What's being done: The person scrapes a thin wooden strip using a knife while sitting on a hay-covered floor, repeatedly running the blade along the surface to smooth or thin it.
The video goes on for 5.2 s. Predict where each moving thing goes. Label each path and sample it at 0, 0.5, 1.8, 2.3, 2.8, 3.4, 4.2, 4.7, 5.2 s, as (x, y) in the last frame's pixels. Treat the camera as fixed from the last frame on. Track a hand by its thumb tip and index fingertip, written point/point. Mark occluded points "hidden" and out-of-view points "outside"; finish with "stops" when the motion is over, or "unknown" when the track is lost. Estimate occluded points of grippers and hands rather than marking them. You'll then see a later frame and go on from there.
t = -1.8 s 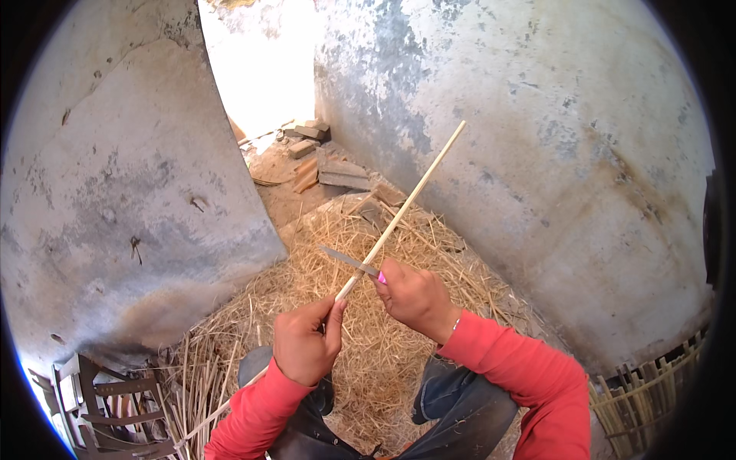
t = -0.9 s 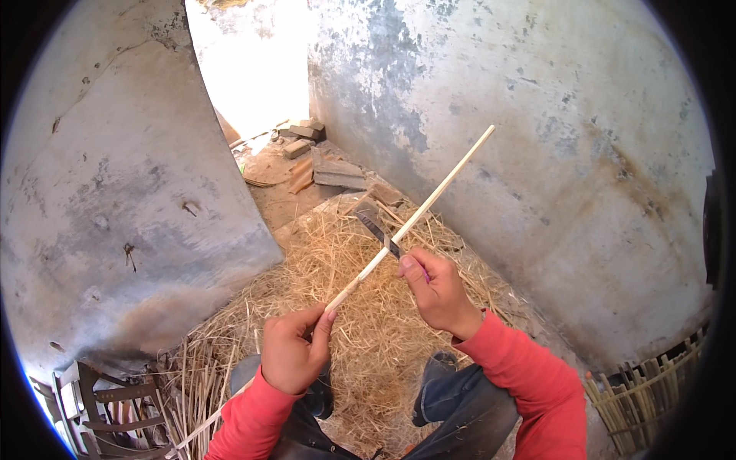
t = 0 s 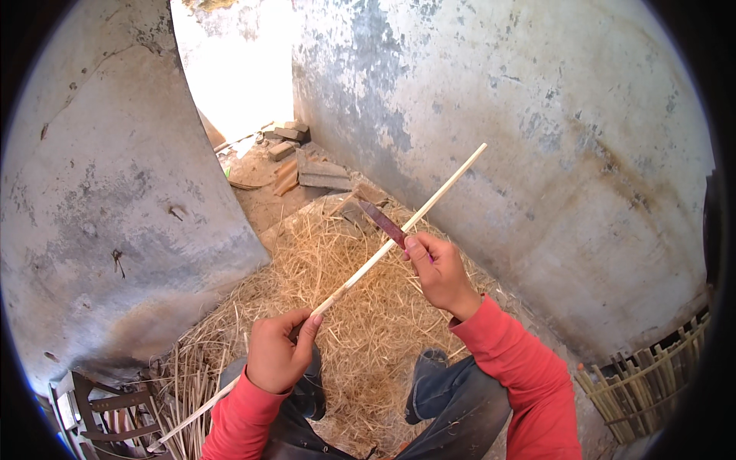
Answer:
thin pale wooden strip: (340, 291) (341, 291) (343, 294) (343, 293) (343, 297) (336, 294) (339, 291) (344, 427) outside
knife with pink handle: (399, 237) (398, 237) (397, 238) (397, 239) (378, 261) (379, 248) (359, 253) (386, 444) (379, 456)
left hand: (317, 319)/(313, 322) (318, 319)/(316, 323) (320, 320)/(317, 324) (320, 320)/(316, 322) (329, 318)/(326, 313) (328, 312)/(325, 301) (332, 308)/(331, 293) (326, 448)/(324, 436) outside
right hand: (409, 242)/(409, 258) (410, 240)/(408, 257) (409, 242)/(408, 257) (408, 243)/(408, 258) (368, 279)/(377, 287) (365, 271)/(367, 278) (362, 271)/(373, 273) outside outside

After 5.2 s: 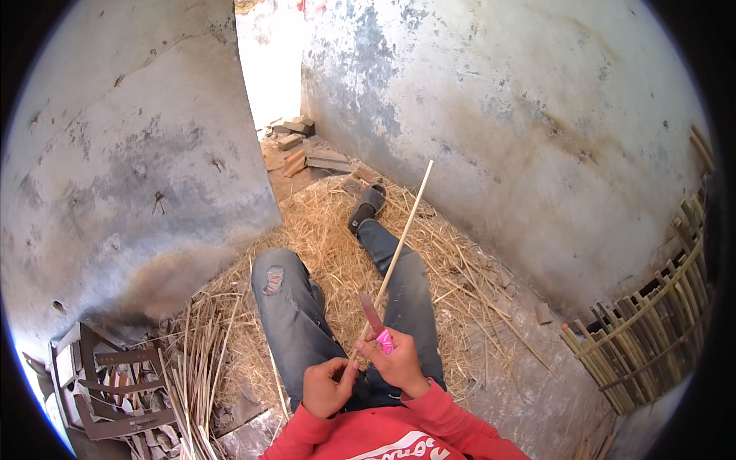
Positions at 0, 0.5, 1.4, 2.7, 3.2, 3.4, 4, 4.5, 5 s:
thin pale wooden strip: (361, 339) (375, 336) (377, 295) (377, 277) (367, 276) (367, 276) (349, 278) (336, 284) (342, 283)
knife with pink handle: (378, 328) (393, 331) (416, 296) (386, 265) (403, 254) (402, 257) (364, 280) (465, 163) (442, 170)
left hand: (353, 365)/(354, 362) (372, 351)/(371, 340) (373, 304)/(376, 295) (372, 288)/(371, 286) (364, 287)/(358, 280) (368, 289)/(359, 278) (353, 286)/(347, 279) (325, 301)/(323, 293) (331, 299)/(330, 291)
right hand: (359, 343)/(366, 340) (381, 335)/(384, 341) (408, 305)/(409, 311) (390, 267)/(403, 283) (391, 264)/(392, 275) (378, 276)/(382, 270) (365, 289)/(372, 289) (467, 170)/(463, 188) (447, 179)/(445, 191)

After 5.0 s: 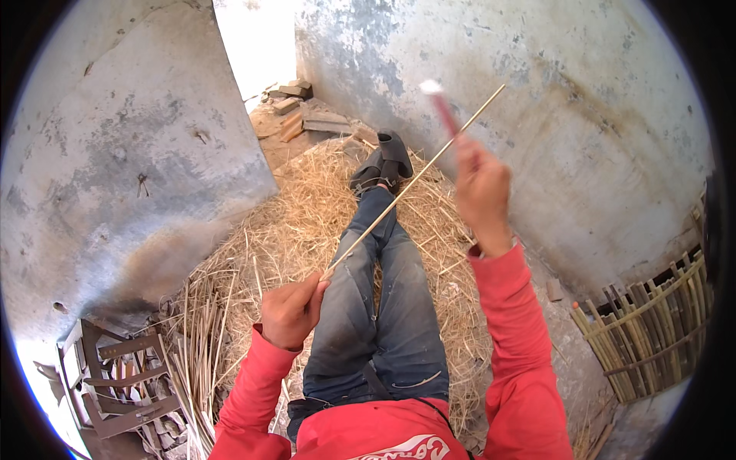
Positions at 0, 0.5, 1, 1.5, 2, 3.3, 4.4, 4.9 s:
thin pale wooden strip: (333, 266) (332, 258) (339, 248) (344, 250) (350, 268) (353, 267) (348, 255) (343, 266)
knife with pink handle: (453, 128) (403, 175) (370, 211) (390, 192) (489, 129) (443, 165) (357, 228) (461, 133)
left hand: (321, 284)/(319, 276) (325, 272)/(320, 265) (335, 260)/(331, 252) (338, 262)/(335, 255) (332, 289)/(340, 294) (339, 280)/(347, 287) (344, 266)/(358, 267) (340, 285)/(343, 265)
right hand: (459, 139)/(457, 154) (414, 181)/(423, 201) (377, 213)/(391, 231) (396, 197)/(408, 219) (464, 141)/(457, 150) (449, 174)/(444, 189) (369, 231)/(383, 250) (463, 143)/(449, 167)

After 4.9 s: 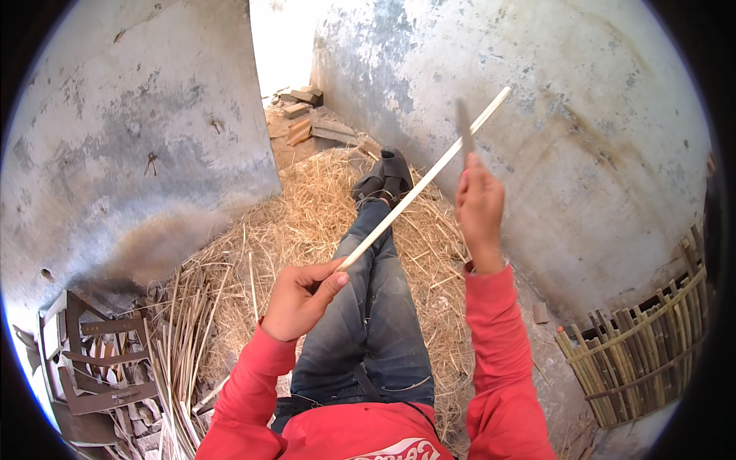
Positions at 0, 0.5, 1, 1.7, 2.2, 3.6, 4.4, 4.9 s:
thin pale wooden strip: (350, 260) (348, 259) (348, 258) (351, 255) (357, 243) (354, 255) (312, 219) (357, 246)
knife with pink handle: (468, 149) (457, 166) (483, 134) (419, 172) (365, 222) (353, 253) (412, 227) (441, 182)
left hand: (345, 278)/(349, 260) (339, 281)/(339, 261) (335, 281)/(335, 268) (348, 269)/(356, 260) (358, 254)/(365, 250) (349, 272)/(350, 272) (316, 224)/(322, 218) (355, 261)/(361, 241)
right hand: (469, 158)/(454, 179) (422, 179)/(424, 189) (485, 145)/(476, 164) (431, 180)/(427, 203) (376, 228)/(382, 248) (367, 265)/(371, 262) (394, 248)/(404, 248) (413, 198)/(413, 195)

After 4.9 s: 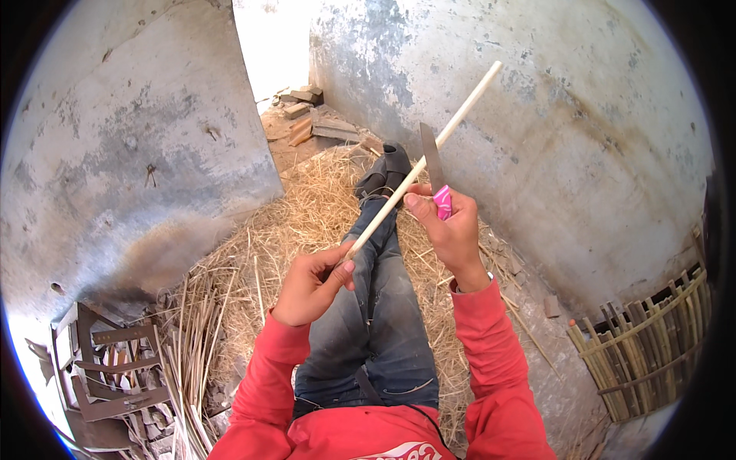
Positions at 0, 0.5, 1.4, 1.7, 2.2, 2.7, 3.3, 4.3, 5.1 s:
knife with pink handle: (437, 179) (496, 153) (460, 154) (371, 230) (342, 248) (362, 219) (376, 232) (483, 158) (352, 246)
left hand: (351, 266)/(358, 244) (320, 284)/(328, 269) (315, 278)/(318, 274) (325, 279)/(328, 275) (343, 264)/(348, 263) (339, 262)/(349, 255) (338, 276)/(341, 250) (318, 285)/(319, 289) (330, 276)/(327, 273)
right hand: (408, 198)/(408, 195) (465, 161)/(459, 164) (465, 159)/(458, 176) (383, 230)/(388, 244) (354, 252)/(365, 265) (372, 228)/(378, 248) (355, 249)/(357, 248) (476, 169)/(465, 181) (359, 253)/(375, 264)

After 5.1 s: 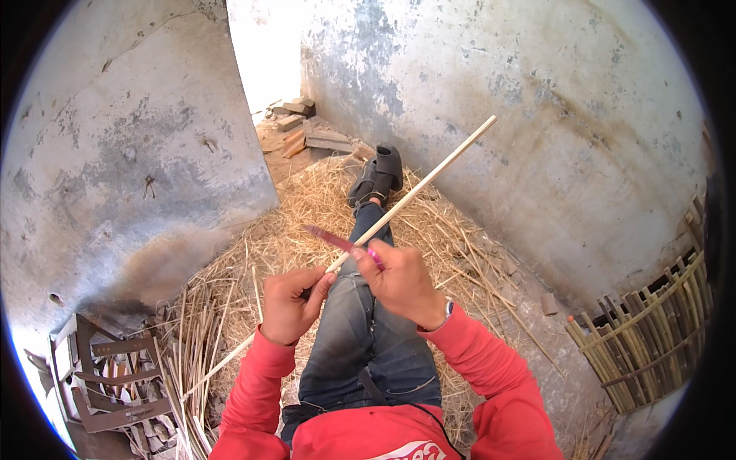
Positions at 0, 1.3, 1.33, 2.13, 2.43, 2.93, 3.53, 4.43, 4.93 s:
thin pale wooden strip: (344, 256) (340, 256) (341, 255) (333, 255) (334, 255) (336, 250) (333, 253) (338, 265) (337, 280)
knife with pink handle: (351, 247) (465, 155) (468, 155) (371, 216) (435, 160) (401, 185) (337, 251) (473, 155) (462, 169)
left hand: (331, 277)/(328, 275) (310, 288)/(309, 281) (308, 287)/(308, 279) (313, 280)/(313, 268) (315, 278)/(315, 267) (320, 270)/(318, 263) (323, 271)/(321, 263) (319, 290)/(322, 288) (318, 301)/(326, 309)
right hand: (358, 253)/(374, 264) (461, 164)/(444, 185) (466, 163)/(450, 185) (386, 215)/(398, 235) (431, 172)/(430, 198) (393, 204)/(399, 227) (353, 247)/(368, 261) (443, 164)/(440, 174) (445, 174)/(443, 197)

